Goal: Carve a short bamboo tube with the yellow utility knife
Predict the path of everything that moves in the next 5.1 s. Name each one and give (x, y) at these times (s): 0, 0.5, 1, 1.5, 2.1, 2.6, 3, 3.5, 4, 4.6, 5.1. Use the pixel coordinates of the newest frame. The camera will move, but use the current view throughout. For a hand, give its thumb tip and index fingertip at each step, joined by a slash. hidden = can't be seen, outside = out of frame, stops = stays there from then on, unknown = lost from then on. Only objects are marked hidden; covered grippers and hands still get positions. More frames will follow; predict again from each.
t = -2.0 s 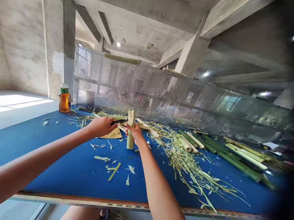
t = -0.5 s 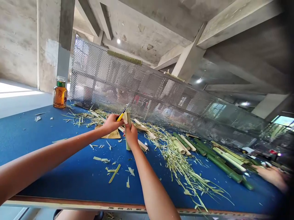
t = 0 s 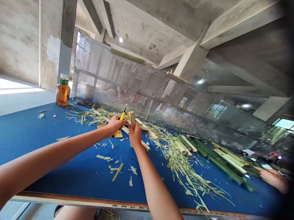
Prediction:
short pale green bamboo tube: (132, 128) (131, 130) (132, 129) (135, 130) (131, 130) (130, 130) (131, 130) (129, 132) (129, 133) (129, 132) (137, 131)
yellow and black utility knife: (122, 117) (121, 119) (122, 120) (121, 117) (122, 120) (125, 117) (120, 113) (127, 117) (126, 117) (128, 121) (137, 128)
left hand: (130, 123)/(126, 124) (130, 123)/(126, 124) (130, 124)/(125, 125) (129, 119)/(124, 121) (129, 123)/(127, 124) (126, 123)/(123, 126) (127, 117)/(123, 119) (130, 122)/(127, 122) (129, 121)/(124, 123) (127, 123)/(125, 125) (136, 131)/(133, 129)
right hand: (130, 122)/(130, 125) (132, 122)/(129, 125) (133, 121)/(129, 126) (140, 120)/(134, 126) (134, 120)/(129, 125) (131, 121)/(128, 127) (138, 118)/(129, 126) (135, 119)/(127, 125) (133, 119)/(126, 124) (134, 120)/(126, 127) (146, 122)/(136, 126)

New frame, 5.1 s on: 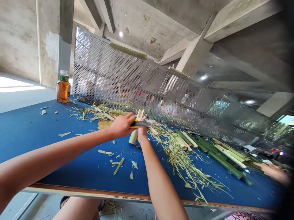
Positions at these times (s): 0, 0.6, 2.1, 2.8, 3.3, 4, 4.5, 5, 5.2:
yellow and black utility knife: (136, 124) (126, 121) (122, 118) (121, 118) (118, 116) (106, 105) (108, 108) stops
left hand: (135, 127)/(133, 125) (133, 121)/(126, 128) (126, 121)/(120, 120) (124, 121)/(119, 121) (123, 119)/(117, 117) (110, 106)/(103, 109) (113, 109)/(107, 111) (113, 110)/(107, 112) (114, 111)/(107, 112)
right hand: (145, 118)/(136, 122) (143, 116)/(135, 119) (129, 119)/(133, 120) (128, 119)/(133, 120) (128, 119)/(131, 120) (129, 121)/(130, 119) (131, 123)/(131, 119) stops

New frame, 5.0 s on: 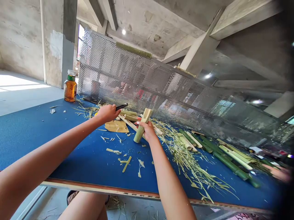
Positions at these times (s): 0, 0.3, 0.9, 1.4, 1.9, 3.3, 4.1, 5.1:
yellow and black utility knife: (116, 108) (116, 109) (125, 115) (129, 120) (126, 121) (125, 117) (126, 121) (124, 115)
left hand: (121, 110)/(114, 111) (121, 110)/(114, 111) (130, 117)/(123, 117) (135, 121)/(129, 126) (134, 119)/(124, 128) (130, 120)/(124, 118) (131, 121)/(125, 120) (131, 119)/(124, 116)
right hand: (138, 123)/(137, 119) (138, 123)/(138, 120) (136, 124)/(136, 122) (135, 123)/(137, 121) (137, 120)/(137, 119) (132, 120)/(136, 125) (140, 118)/(139, 121) (135, 117)/(138, 122)

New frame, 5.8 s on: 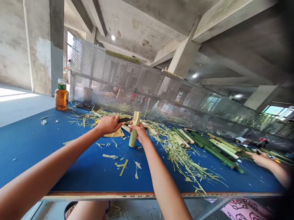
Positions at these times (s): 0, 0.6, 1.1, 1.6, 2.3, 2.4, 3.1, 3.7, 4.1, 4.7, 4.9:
short pale green bamboo tube: (135, 129) (135, 128) (134, 129) (136, 129) (136, 129) (136, 128) (137, 129) (136, 127) (137, 127) (134, 130) (142, 128)
yellow and black utility knife: (118, 121) (118, 123) (119, 123) (119, 123) (119, 121) (119, 121) (119, 120) (120, 119) (121, 117) (119, 101) (122, 97)
left hand: (123, 123)/(117, 121) (124, 126)/(118, 125) (124, 126)/(118, 127) (124, 125)/(117, 125) (126, 123)/(118, 122) (125, 123)/(118, 122) (125, 122)/(118, 118) (126, 121)/(117, 119) (126, 120)/(118, 118) (130, 101)/(119, 102) (127, 99)/(116, 100)
right hand: (130, 125)/(131, 123) (129, 126)/(131, 125) (126, 124)/(131, 123) (128, 123)/(132, 124) (129, 120)/(132, 123) (129, 120)/(132, 123) (129, 120)/(132, 123) (130, 118)/(133, 122) (130, 118)/(133, 123) (132, 120)/(133, 124) (135, 121)/(136, 124)

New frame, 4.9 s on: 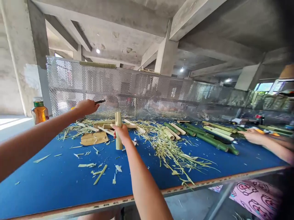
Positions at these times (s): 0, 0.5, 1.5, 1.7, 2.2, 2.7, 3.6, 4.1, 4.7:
short pale green bamboo tube: (119, 130) (115, 131) (107, 131) (120, 130) (115, 133) (109, 137) (121, 132) (120, 132) (118, 131)
yellow and black utility knife: (94, 103) (96, 124) (74, 104) (89, 107) (96, 129) (100, 126) (106, 122) (99, 129) (96, 133)
left hand: (99, 104)/(90, 107) (103, 126)/(97, 126) (90, 107)/(84, 111) (92, 108)/(85, 113) (102, 129)/(97, 131) unknown
right hand: (110, 124)/(112, 127) (110, 128)/(111, 130) (107, 132)/(108, 133) (112, 129)/(113, 131) (111, 130)/(112, 130) (105, 131)/(107, 131) (117, 128)/(118, 127) (115, 128)/(116, 126) (113, 129)/(114, 127)

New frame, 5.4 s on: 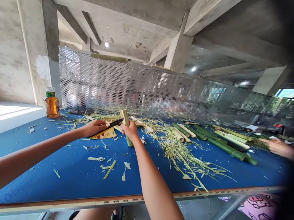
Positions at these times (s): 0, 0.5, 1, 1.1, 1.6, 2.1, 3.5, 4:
yellow and black utility knife: (106, 128) (105, 126) (91, 106) (96, 106) (108, 121) (97, 104) (89, 94) (114, 120)
left hand: (110, 126)/(107, 130) (109, 129)/(103, 129) (98, 103)/(89, 106) (100, 107)/(91, 111) (114, 122)/(105, 123) (106, 106)/(98, 110) (103, 101)/(97, 104) (118, 123)/(113, 121)
right hand: (121, 126)/(123, 124) (120, 126)/(121, 124) (122, 120)/(124, 120) (124, 120)/(126, 120) (124, 123)/(125, 121) (122, 124)/(123, 124) (123, 125)/(125, 126) (128, 123)/(130, 122)

